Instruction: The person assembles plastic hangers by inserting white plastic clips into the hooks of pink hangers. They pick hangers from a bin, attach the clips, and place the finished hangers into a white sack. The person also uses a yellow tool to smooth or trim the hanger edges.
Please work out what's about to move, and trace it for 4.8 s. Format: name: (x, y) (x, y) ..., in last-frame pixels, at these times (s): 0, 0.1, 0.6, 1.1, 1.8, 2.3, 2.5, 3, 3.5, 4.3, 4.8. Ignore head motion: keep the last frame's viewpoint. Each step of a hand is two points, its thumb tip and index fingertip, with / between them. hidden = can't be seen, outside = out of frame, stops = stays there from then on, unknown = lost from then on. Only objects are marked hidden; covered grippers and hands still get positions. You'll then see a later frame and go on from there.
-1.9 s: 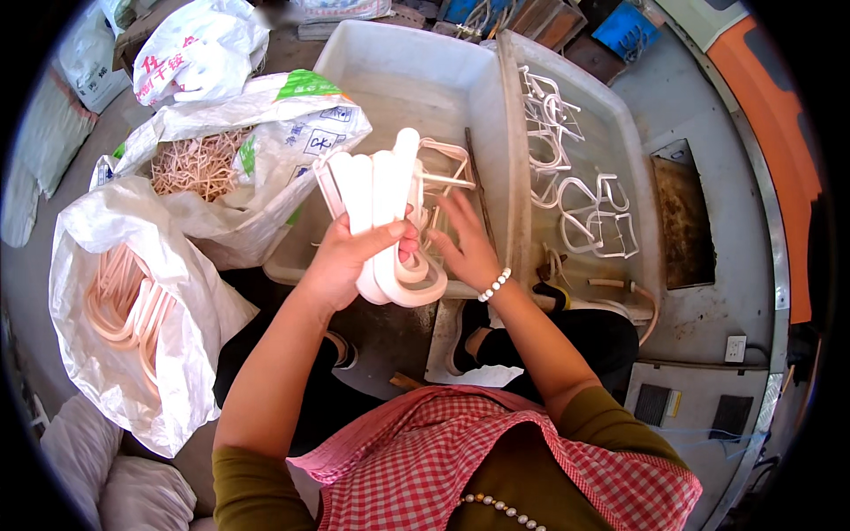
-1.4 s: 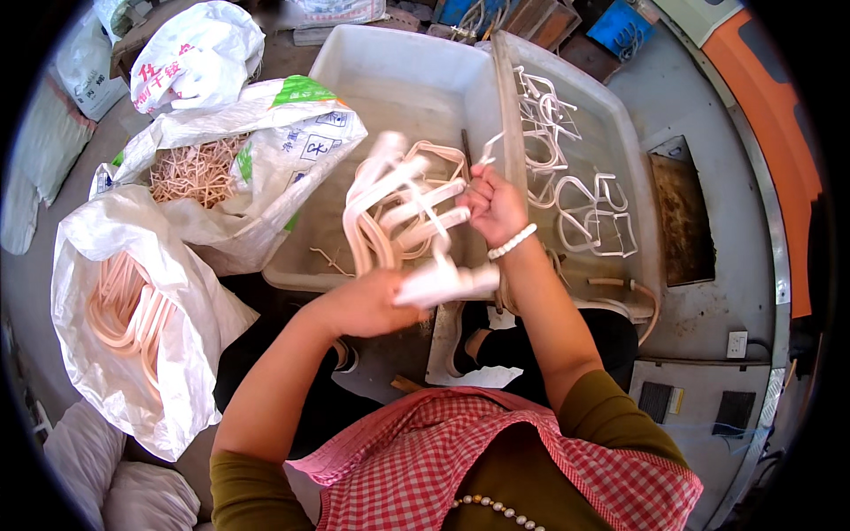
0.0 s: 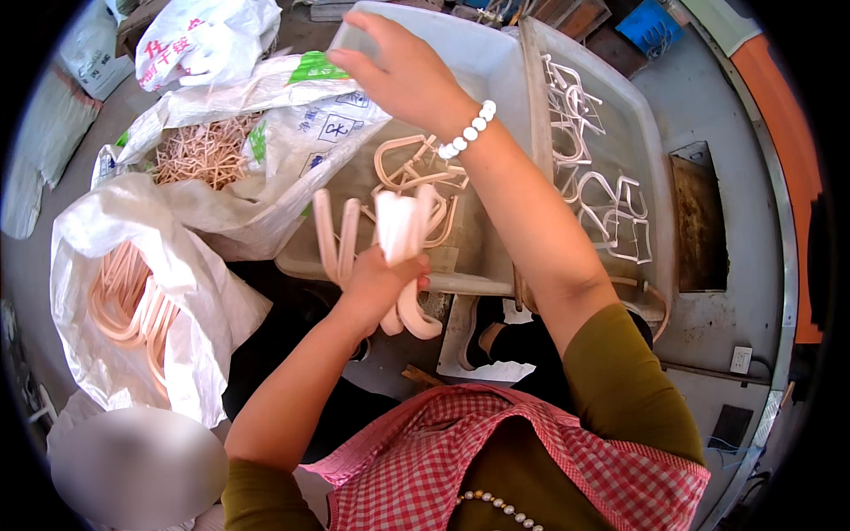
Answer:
bundle of pink U-shaped plastic hangers: (392, 246) (367, 237) (348, 222) (350, 222) (367, 225) (358, 213) (364, 223) (355, 233) (361, 222) (412, 233) (401, 221)
pair of pink hangers joined by a sprue: (436, 212) (436, 212) (405, 215) (421, 207) (479, 178) (457, 193) (431, 262) (504, 228) (496, 198) hidden hidden
thin branched plastic sprue: hidden hidden hidden hidden hidden hidden (418, 187) (487, 160) (490, 139) (481, 126) (477, 121)
left hand: (426, 260)/(421, 259) (405, 247)/(399, 240) (383, 224)/(373, 215) (386, 224)/(379, 215) (399, 223)/(395, 216) (369, 184)/(384, 187) (378, 188)/(392, 192) (369, 190)/(378, 190) (344, 168)/(375, 179) (452, 257)/(444, 228) (462, 284)/(451, 249)
right hand: (345, 42)/(358, 23) (396, 73)/(394, 74) (420, 246)/(408, 215) (411, 201)/(415, 187) (534, 148)/(528, 150) (479, 280)/(478, 249) (477, 328)/(467, 304) (664, 163)/(640, 165) (526, 248)/(540, 214) (439, 194)/(427, 181) (479, 140)/(469, 149)

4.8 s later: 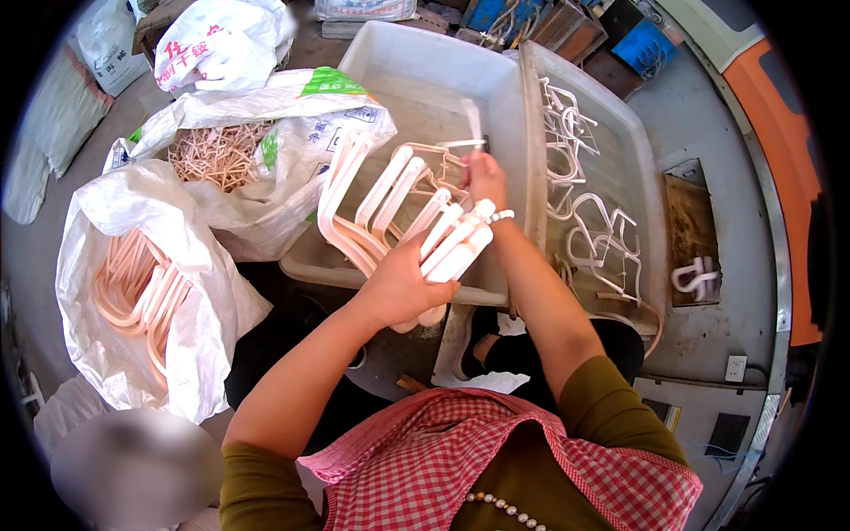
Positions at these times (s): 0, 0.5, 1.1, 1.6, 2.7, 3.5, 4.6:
bundle of pink U-shaped plastic hangers: (398, 226) (378, 213) (373, 205) (370, 209) (402, 254) (391, 223) (395, 255)
thin branched plastic sprue: (470, 138) (486, 128) (515, 137) (515, 111) (518, 117) (479, 207) hidden
left hand: (455, 284)/(444, 253) (440, 293)/(444, 256) (436, 280)/(437, 240) (436, 300)/(435, 256) (397, 282)/(407, 232) (432, 308)/(429, 268) (412, 240)/(415, 240)
right hand: (472, 155)/(462, 164) (482, 137)/(468, 142) (499, 131)/(491, 135) (503, 116)/(499, 124) (522, 127)/(517, 92) (483, 194)/(494, 216) (404, 276)/(388, 247)

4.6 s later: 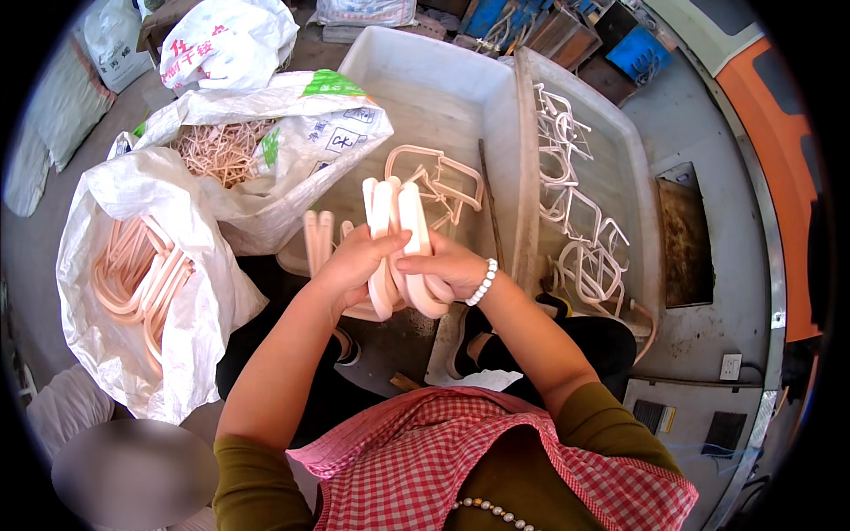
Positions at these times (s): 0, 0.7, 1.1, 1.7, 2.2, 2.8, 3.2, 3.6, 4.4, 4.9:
bundle of pink U-shaped plastic hangers: (392, 246) (370, 256) (435, 263) (420, 260) (416, 272) (421, 349) (415, 281) (56, 397) (180, 317) (163, 311)
plain white woven sack of hangers: (151, 281) (151, 281) (151, 281) (151, 281) (151, 281) (151, 281) (151, 281) (157, 313) (172, 298) (163, 273)
left hand: (409, 230)/(411, 233) (377, 201)/(401, 227) (376, 206)/(437, 231) (434, 271)/(448, 262) (445, 266)/(452, 247) (464, 367)/(461, 339) (421, 347)/(388, 290) (237, 383)/(213, 360) (231, 409)/(201, 392) (205, 413)/(197, 413)
right hand: (401, 265)/(385, 239) (506, 258)/(508, 235) (467, 296)/(453, 293) (453, 287)/(426, 275) (493, 322)/(461, 301) (454, 334)/(434, 308) (454, 280)/(455, 224) (121, 405)/(85, 327) (229, 355)/(194, 329) (219, 183)/(233, 175)

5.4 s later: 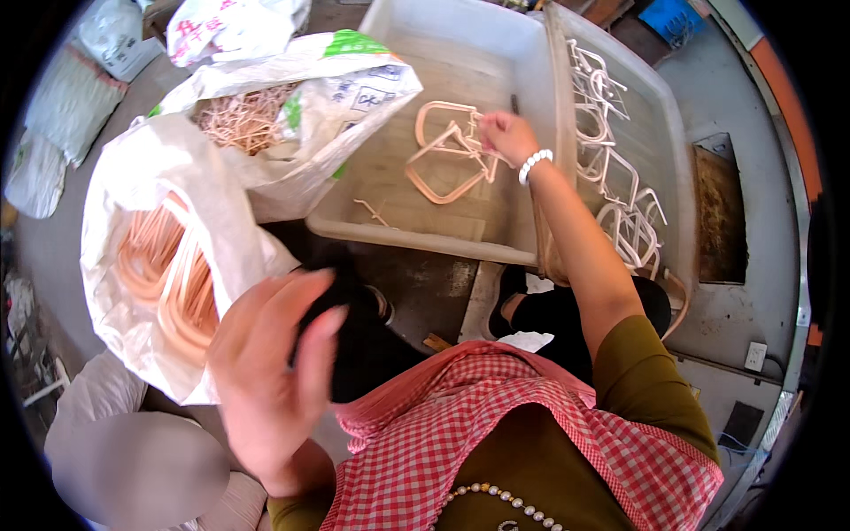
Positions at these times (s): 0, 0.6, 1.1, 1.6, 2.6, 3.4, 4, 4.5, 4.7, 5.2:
small bunch of pink plastic hangers: (452, 150) (452, 150) (430, 139) (448, 142) (511, 198) (467, 173) (450, 189) (457, 188) (437, 159) (459, 194)
thin branched plastic sprues: (465, 143) (465, 143) (431, 148) (442, 155) (493, 186) (447, 170) (408, 158) (519, 218) (553, 241) (544, 193)
left hand: (327, 317)/(315, 282) (400, 192)/(392, 176) (407, 198)/(398, 183) (400, 183)/(390, 164) (420, 177)/(411, 159) (468, 149)/(461, 151) (482, 174)/(484, 177) (495, 222)/(489, 205) (482, 228)/(482, 206) (495, 224)/(490, 211)
right hand: (478, 125)/(476, 126) (497, 174)/(499, 150) (451, 188)/(456, 172) (497, 180)/(492, 156) (590, 251)/(589, 237) (493, 149)/(479, 162) (490, 162)/(496, 110) (511, 168)/(509, 149) (534, 218)/(536, 219) (545, 188)/(528, 156)

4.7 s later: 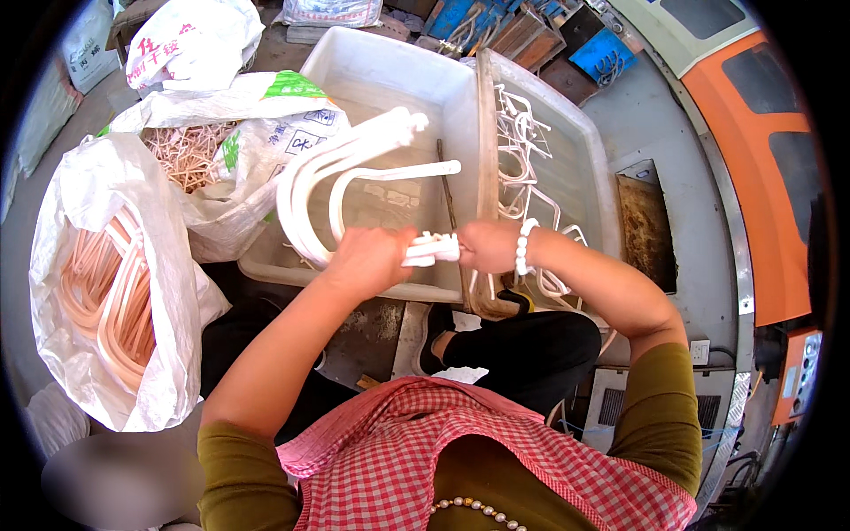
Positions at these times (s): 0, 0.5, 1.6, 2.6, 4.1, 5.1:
small bunch of pink plastic hangers: (365, 199) (385, 228) (412, 273) (382, 232) (332, 188) (369, 218)
thin branched plastic sprues: (475, 272) (464, 228) (486, 227) (429, 213) (524, 209) hidden
left hand: (407, 265)/(406, 245) (419, 261)/(414, 249) (407, 281)/(406, 271) (400, 243)/(396, 238) (384, 229)/(376, 210) (428, 261)/(416, 237)
right hand: (456, 253)/(459, 254) (466, 224)/(449, 196) (476, 190)/(471, 157) (420, 215)/(406, 196) (500, 202)/(481, 230) (428, 242)/(420, 235)

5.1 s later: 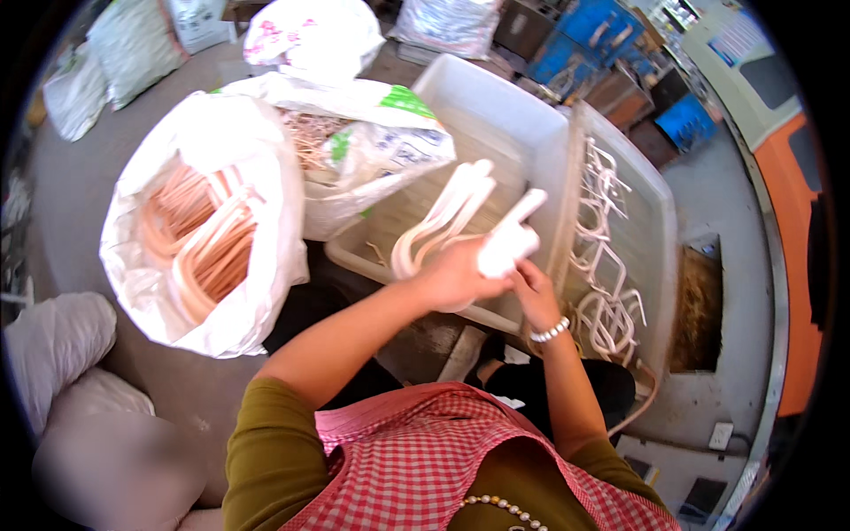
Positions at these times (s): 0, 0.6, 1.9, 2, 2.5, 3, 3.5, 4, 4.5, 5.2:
small bunch of pink plastic hangers: (467, 232) (130, 221) (179, 200) (184, 201) (186, 196) (186, 196) (186, 196) hidden hidden hidden
plain white woven sack of hangers: (206, 226) (206, 226) (196, 227) (199, 228) (206, 232) (188, 232) (225, 206) stops
long thin brown stick: (538, 212) (538, 212) (538, 212) (538, 212) (538, 212) (538, 212) (538, 212) (547, 253) (578, 238) (643, 296)
left hand: (508, 282)/(502, 260) (153, 307)/(146, 253) (226, 217)/(215, 196) (234, 215)/(222, 197) (168, 209)/(145, 191) (70, 245)/(69, 244) (198, 229)/(187, 223) (195, 210)/(191, 190) (362, 282)/(369, 269) (351, 269)/(354, 255)
right hand: (509, 269)/(502, 262) (415, 193)/(408, 189) (228, 126)/(216, 119) (234, 136)/(222, 128) (268, 143)/(256, 128) (264, 147)/(258, 131) (381, 177)/(381, 145) (513, 295)/(516, 301) (534, 275)/(534, 281) (615, 311)/(614, 318)

